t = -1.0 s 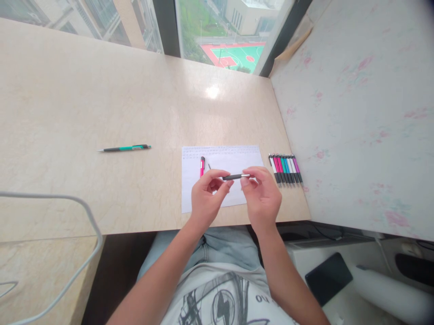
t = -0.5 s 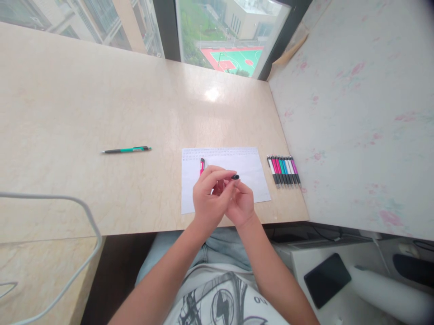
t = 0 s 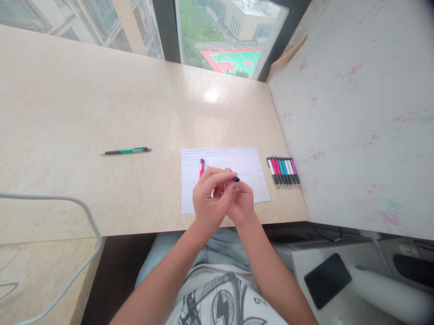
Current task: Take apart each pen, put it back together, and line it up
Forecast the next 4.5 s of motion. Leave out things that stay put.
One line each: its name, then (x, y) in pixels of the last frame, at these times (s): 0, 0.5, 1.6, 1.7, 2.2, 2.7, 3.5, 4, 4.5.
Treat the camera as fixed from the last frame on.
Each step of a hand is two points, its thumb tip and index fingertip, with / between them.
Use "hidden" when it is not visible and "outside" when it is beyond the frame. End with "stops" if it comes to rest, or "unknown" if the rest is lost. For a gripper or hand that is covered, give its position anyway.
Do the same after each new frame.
black rubber pen grip: (236, 180) (236, 181) (230, 182) (229, 182) (230, 180) (230, 181) (230, 184) (218, 191) (216, 192)
silver pen tip cone: hidden hidden (240, 179) (239, 179) (239, 177) (238, 178) (240, 182) (236, 186) (231, 189)
left hand: (234, 183)/(237, 177) (236, 184)/(237, 180) (223, 189)/(223, 184) (223, 189)/(222, 184) (222, 189)/(219, 182) (223, 189)/(220, 183) (223, 191)/(221, 185) (232, 186)/(231, 184) (227, 188)/(226, 191)
right hand: (230, 179)/(230, 174) (230, 178)/(228, 174) (242, 181)/(240, 178) (241, 180)/(239, 178) (242, 178)/(239, 177) (241, 178)/(237, 178) (242, 179)/(235, 180) (234, 186)/(228, 187) (236, 188)/(233, 189)

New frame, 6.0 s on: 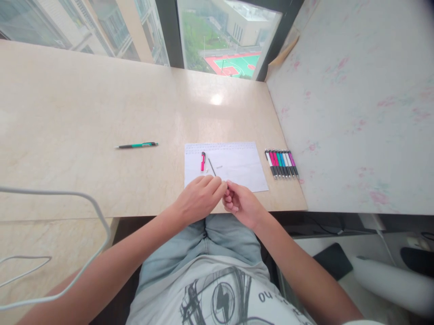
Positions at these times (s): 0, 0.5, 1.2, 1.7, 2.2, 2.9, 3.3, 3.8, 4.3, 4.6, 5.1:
black rubber pen grip: hidden hidden (213, 157) (218, 153) (216, 152) (220, 162) (219, 162) (220, 163) (218, 163) (217, 164) (210, 168)
black lower pen tube: hidden hidden hidden hidden hidden hidden hidden hidden (209, 165) (207, 165) (201, 170)
silver pen tip cone: hidden hidden hidden hidden (222, 151) hidden hidden (226, 162) (235, 163) (234, 164) (225, 159)
left hand: (220, 191)/(221, 194) (216, 187)/(215, 191) (204, 157)/(202, 165) (219, 147)/(217, 159) (213, 154)/(211, 155) (217, 165)/(215, 165) (217, 164)/(215, 166) (217, 164)/(215, 166) (216, 164)/(214, 167) (214, 165)/(212, 166) (207, 170)/(205, 170)
right hand: (226, 181)/(229, 194) (225, 188)/(220, 194) (213, 157)/(217, 164) (224, 148)/(228, 157) (219, 154)/(221, 155) (225, 160)/(225, 162) (227, 163)/(224, 162) (228, 163)/(227, 162) (236, 163)/(234, 163) (235, 164)/(235, 163) (229, 162)/(225, 162)

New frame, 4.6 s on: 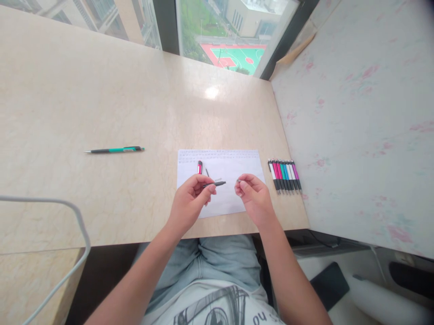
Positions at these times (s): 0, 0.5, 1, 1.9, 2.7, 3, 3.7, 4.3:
black rubber pen grip: (219, 183) (209, 187) (207, 187) (217, 195) (218, 198) (214, 199) (214, 200) (220, 205)
black lower pen tube: (207, 185) (199, 189) (197, 189) hidden hidden hidden hidden hidden
silver pen tip cone: (239, 182) (226, 171) stops
left hand: (215, 186)/(212, 186) (206, 189)/(203, 188) (204, 190)/(203, 188) (212, 199)/(214, 194) (212, 202)/(209, 200) (211, 203)/(208, 201) (210, 198)/(204, 216) (213, 205)/(205, 222)
right hand: (240, 183)/(239, 180) (230, 175)/(225, 174) (225, 184)/(221, 179) (222, 196)/(217, 193) (224, 191)/(221, 197) (217, 198)/(216, 199) (218, 200)/(215, 202) (220, 195)/(220, 208)

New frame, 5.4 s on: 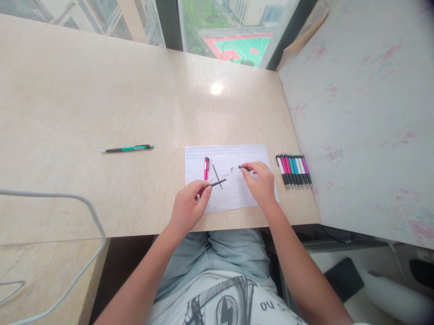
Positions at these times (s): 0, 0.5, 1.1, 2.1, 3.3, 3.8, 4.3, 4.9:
black lower pen tube: (218, 182) (219, 185) (233, 174) stops
left hand: (210, 189)/(212, 191) (211, 193)/(214, 189) (211, 192)/(214, 185) (196, 197)/(215, 181) (245, 211)/(241, 195) (241, 203)/(236, 192) (244, 223)/(248, 192) (240, 215)/(243, 190)
right hand: (245, 170)/(242, 169) (239, 175)/(235, 169) (236, 178)/(235, 177) (284, 188)/(247, 171) (235, 204)/(236, 204) (241, 203)/(230, 200) (251, 192)/(244, 200) (252, 186)/(239, 193)

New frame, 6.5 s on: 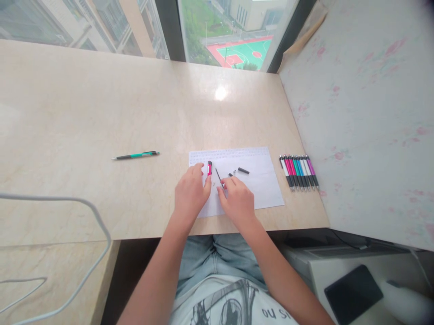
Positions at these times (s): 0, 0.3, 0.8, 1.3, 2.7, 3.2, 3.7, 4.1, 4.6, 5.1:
pink upper pen barrel: (210, 169) (209, 167) (205, 173) (204, 196) (199, 196) (194, 194) (189, 196) (195, 199) (193, 198) (204, 194)
thin ink refill: (219, 177) (219, 177) (219, 177) (219, 177) (219, 177) (217, 180) (228, 200) (223, 204) (232, 198) (230, 195)
small white click piece: hidden hidden (215, 189) (225, 198) hidden hidden hidden hidden hidden hidden
left hand: (207, 177)/(206, 168) (209, 171)/(209, 168) (210, 178)/(210, 176) (209, 197)/(207, 195) (205, 195)/(205, 191) (203, 193)/(203, 190) (200, 192)/(201, 189) (205, 194)/(206, 191) (202, 194)/(202, 190) (212, 191)/(212, 186)
right hand: (221, 188)/(221, 185) (216, 184)/(215, 182) (218, 191)/(214, 190) (227, 199)/(225, 197) (225, 188)/(224, 186) (231, 190)/(228, 191) (251, 200)/(249, 200) (247, 201)/(245, 201) (252, 199)/(253, 197) (243, 193)/(243, 194)

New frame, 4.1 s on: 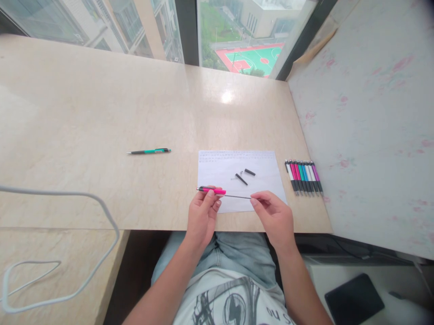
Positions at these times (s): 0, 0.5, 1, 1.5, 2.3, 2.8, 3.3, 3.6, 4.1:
pink upper pen barrel: (213, 190) (211, 189) (219, 186) (218, 181) (218, 187) (209, 183) (206, 184) (211, 185) (213, 185)
thin ink refill: (238, 197) (245, 193) (243, 190) (243, 185) (236, 187) (225, 182) (222, 183) (228, 184) (233, 185)
small metal spring: (233, 178) (233, 178) (233, 178) (233, 178) (233, 178) (237, 180) (242, 183) (245, 185) (246, 185)
left hand: (214, 191)/(214, 188) (211, 190)/(211, 187) (221, 188)/(220, 184) (222, 181)/(221, 179) (220, 187)/(219, 184) (211, 183)/(210, 180) (210, 184)/(209, 181) (215, 185)/(214, 181) (217, 186)/(215, 182)
right hand: (253, 200)/(252, 200) (259, 198)/(259, 197) (251, 192)/(250, 193) (247, 184)/(245, 185) (241, 183)/(242, 188) (238, 183)/(233, 179) (238, 183)/(235, 184) (249, 185)/(248, 182) (252, 185)/(253, 183)

